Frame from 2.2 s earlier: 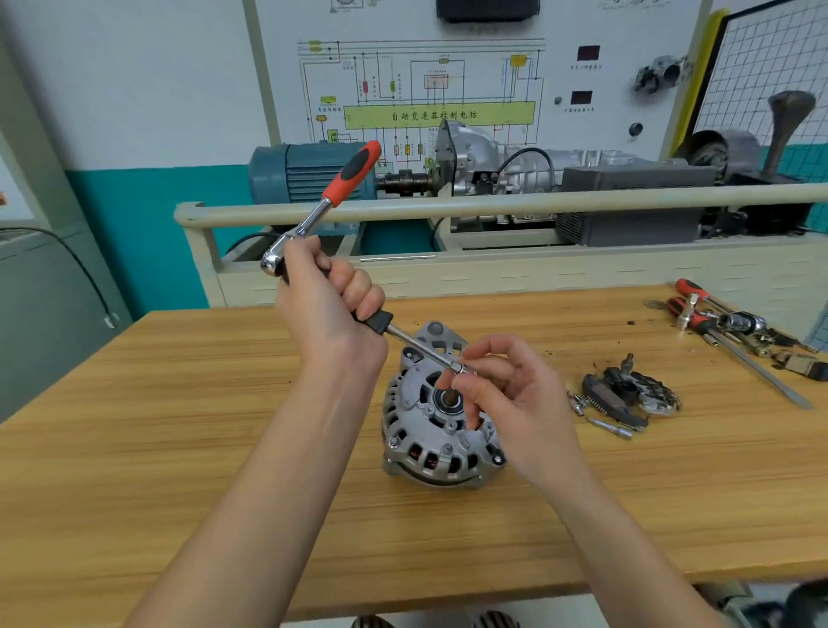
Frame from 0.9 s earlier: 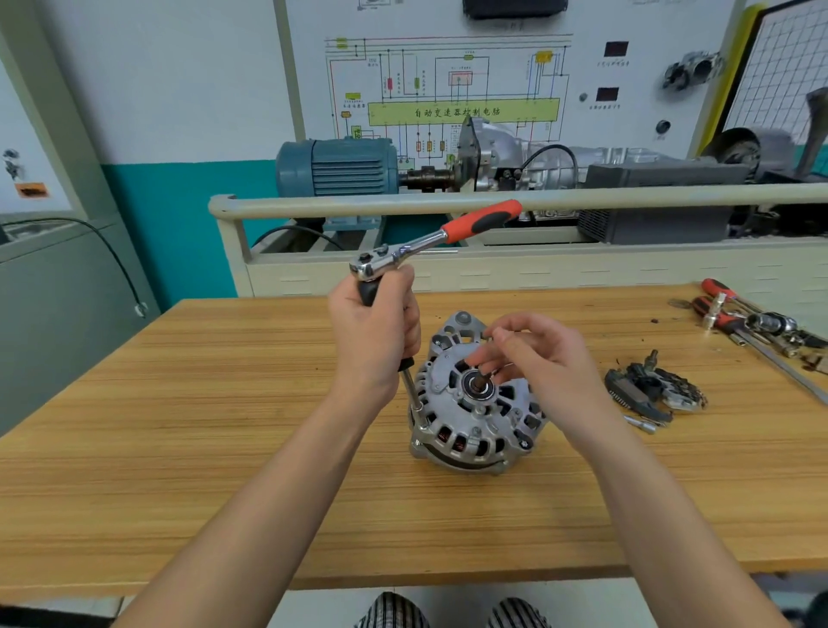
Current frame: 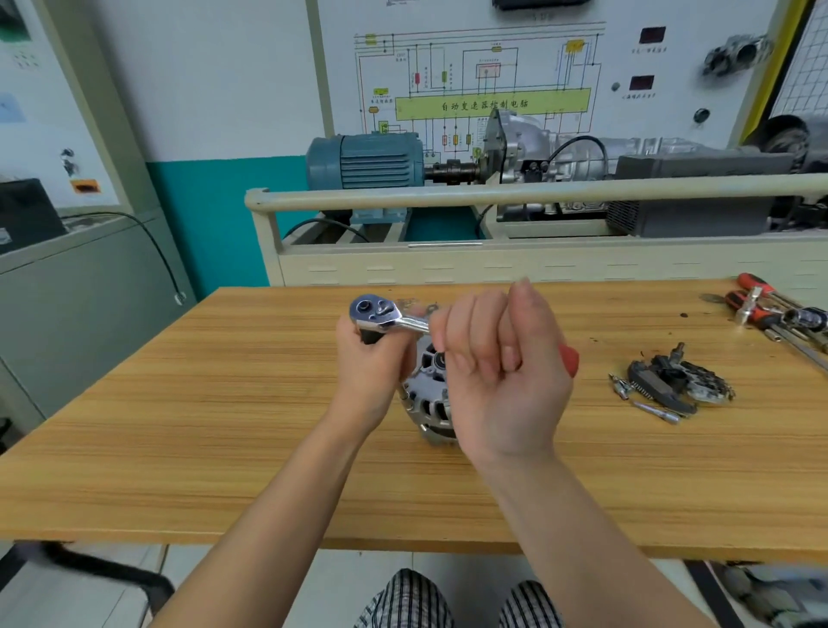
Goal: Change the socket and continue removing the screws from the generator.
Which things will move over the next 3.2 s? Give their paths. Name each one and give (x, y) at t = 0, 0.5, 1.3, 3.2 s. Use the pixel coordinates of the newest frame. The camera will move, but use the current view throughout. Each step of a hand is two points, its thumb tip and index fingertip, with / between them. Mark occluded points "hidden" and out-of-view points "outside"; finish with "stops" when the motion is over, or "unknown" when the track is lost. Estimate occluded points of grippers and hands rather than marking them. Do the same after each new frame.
red-handled ratchet wrench with extension and socket: (399, 319) (381, 284) (399, 303) (523, 324)
silver generator (alternator): (437, 386) (456, 379) stops
left hand: (424, 327)/(403, 345) (419, 309)/(388, 339) (442, 320)/(408, 350) (460, 389)/(476, 345)
right hand: (492, 285)/(499, 364) (445, 186)/(485, 237) (508, 216)/(521, 304) (490, 297)/(451, 299)

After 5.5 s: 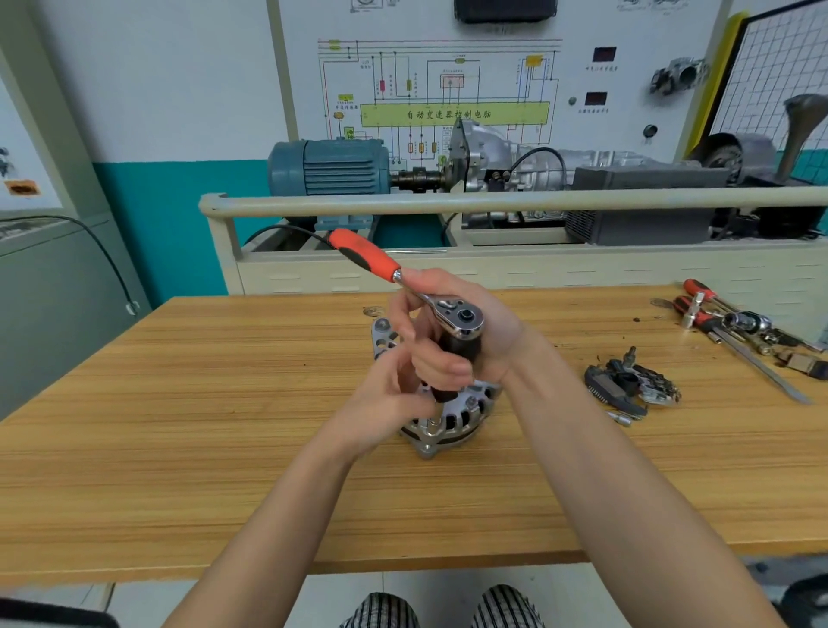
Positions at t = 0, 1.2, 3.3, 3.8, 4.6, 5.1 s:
red-handled ratchet wrench with extension and socket: (440, 308) (461, 317) (454, 308) (402, 297) (400, 298) (431, 297)
silver generator (alternator): (437, 392) (447, 393) (422, 391) (421, 388) (417, 382) (417, 382)
left hand: (451, 403)/(460, 360) (497, 344)/(460, 380) (423, 353)/(414, 330) unknown
right hand: (390, 283)/(405, 342) (501, 221)/(534, 261) (426, 271)/(409, 318) (334, 292)/(367, 337) (366, 260)/(394, 283) (472, 184)/(482, 211)

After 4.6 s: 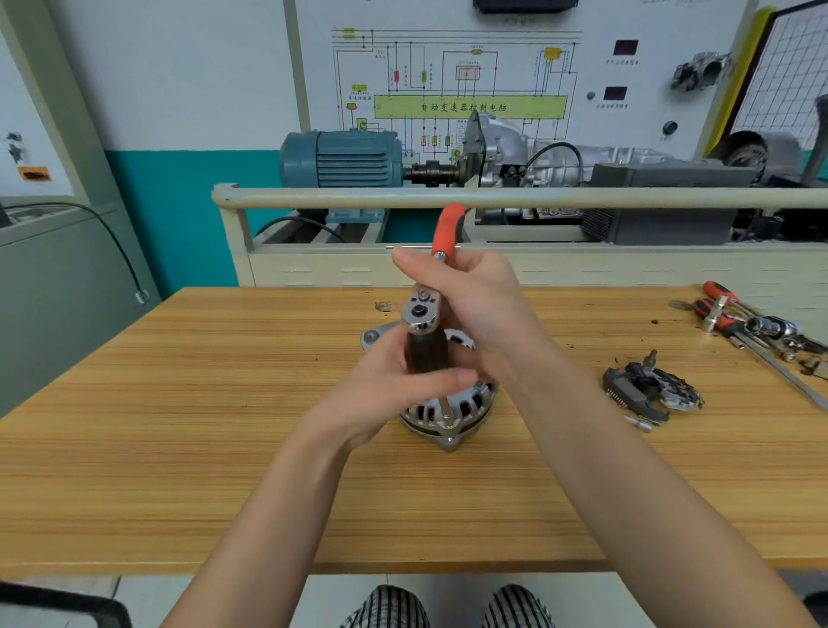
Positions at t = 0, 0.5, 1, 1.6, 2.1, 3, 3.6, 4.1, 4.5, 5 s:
red-handled ratchet wrench with extension and socket: (427, 297) (457, 296) (462, 304) (452, 290) (471, 301) (462, 286) (446, 285) (446, 308) (459, 282) (458, 298)
left hand: (477, 384)/(480, 343) (481, 338)/(466, 373) (502, 347)/(476, 363) (483, 336)/(454, 357) (512, 351)/(483, 362) (520, 341)/(482, 363) (496, 334)/(477, 344) (467, 316)/(453, 338) (516, 334)/(477, 357) (476, 320)/(455, 341)
right hand: (393, 257)/(421, 281) (503, 179)/(515, 207) (567, 213)/(591, 266) (488, 185)/(522, 221) (533, 201)/(572, 242) (482, 192)/(519, 221) (509, 187)/(544, 218) (595, 273)/(580, 348) (483, 182)/(516, 210) (611, 231)/(607, 303)

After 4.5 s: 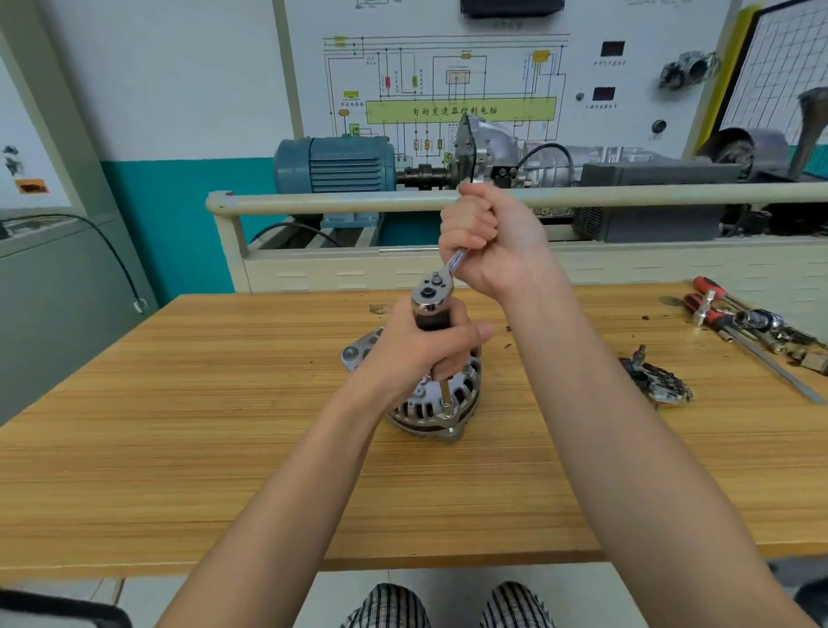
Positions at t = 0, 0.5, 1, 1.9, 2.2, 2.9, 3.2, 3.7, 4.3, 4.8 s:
red-handled ratchet wrench with extension and socket: (441, 281) (439, 296) (452, 296) (434, 295) (446, 279) (445, 284) (440, 280) (446, 279) (440, 289) (457, 291)
left hand: (496, 330)/(458, 353) (460, 318)/(440, 339) (476, 319)/(448, 339) (448, 305)/(432, 317) (487, 326)/(465, 337) (475, 319)/(457, 334) (482, 311)/(444, 333) (489, 331)/(468, 343) (461, 312)/(441, 324) (472, 311)/(453, 334)
right hand: (463, 184)/(495, 210) (580, 228)/(576, 297) (568, 218)/(570, 268) (565, 263)/(554, 331) (521, 192)/(548, 225) (544, 199)/(562, 246) (521, 195)/(537, 226) (514, 186)/(538, 224) (574, 217)/(568, 281) (578, 221)/(575, 270)

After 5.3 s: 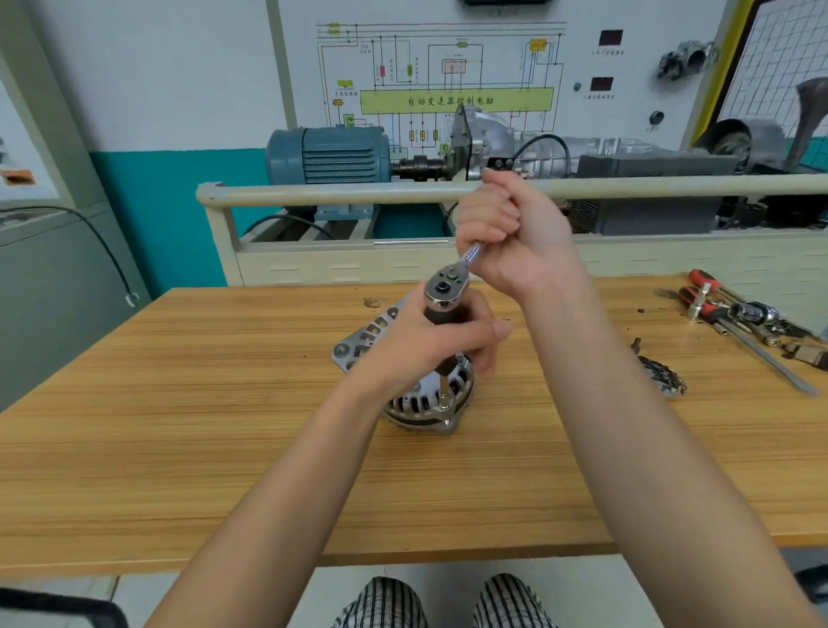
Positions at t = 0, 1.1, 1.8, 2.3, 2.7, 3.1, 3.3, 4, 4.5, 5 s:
red-handled ratchet wrench with extension and socket: (455, 273) (438, 282) (454, 278) (464, 271) (445, 284) (462, 266) (450, 274) (442, 271) (461, 265) (446, 271)
left hand: (509, 328)/(483, 348) (449, 300)/(436, 312) (468, 297)/(447, 312) (512, 334)/(480, 346) (459, 302)/(443, 312) (510, 316)/(467, 336) (469, 290)/(447, 310) (461, 292)/(441, 310) (505, 320)/(462, 338) (476, 299)/(456, 317)
right hand: (485, 176)/(515, 200) (578, 257)/(562, 326) (596, 226)/(586, 282) (496, 176)/(528, 204) (586, 268)/(570, 333) (511, 178)/(536, 207) (592, 225)/(575, 278) (574, 210)/(568, 263) (524, 178)/(551, 208) (578, 202)/(574, 268)

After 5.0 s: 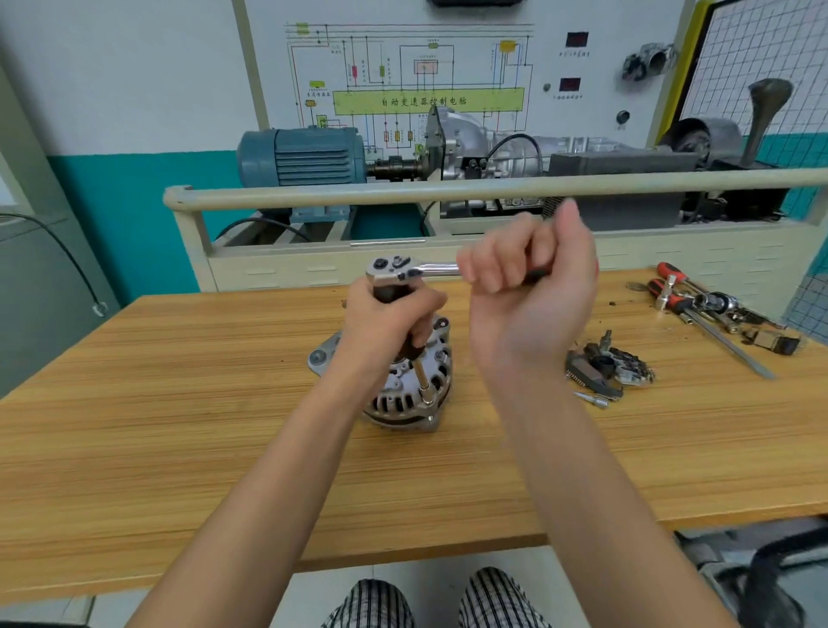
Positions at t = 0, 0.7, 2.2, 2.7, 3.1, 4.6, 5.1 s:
red-handled ratchet wrench with extension and socket: (414, 271) (427, 272) (436, 269) (419, 266) (415, 270) (437, 269) (448, 262)
left hand: (447, 297)/(427, 315) (462, 304)/(436, 319) (480, 329)/(444, 346) (453, 306)/(428, 320) (442, 295)/(415, 314) (450, 289)/(434, 302) (464, 286)/(437, 306)
right hand: (538, 200)/(535, 264) (552, 199)/(551, 250) (477, 170)/(503, 198) (538, 186)/(546, 235) (532, 199)/(530, 245) (587, 227)/(567, 281) (559, 199)/(561, 241)

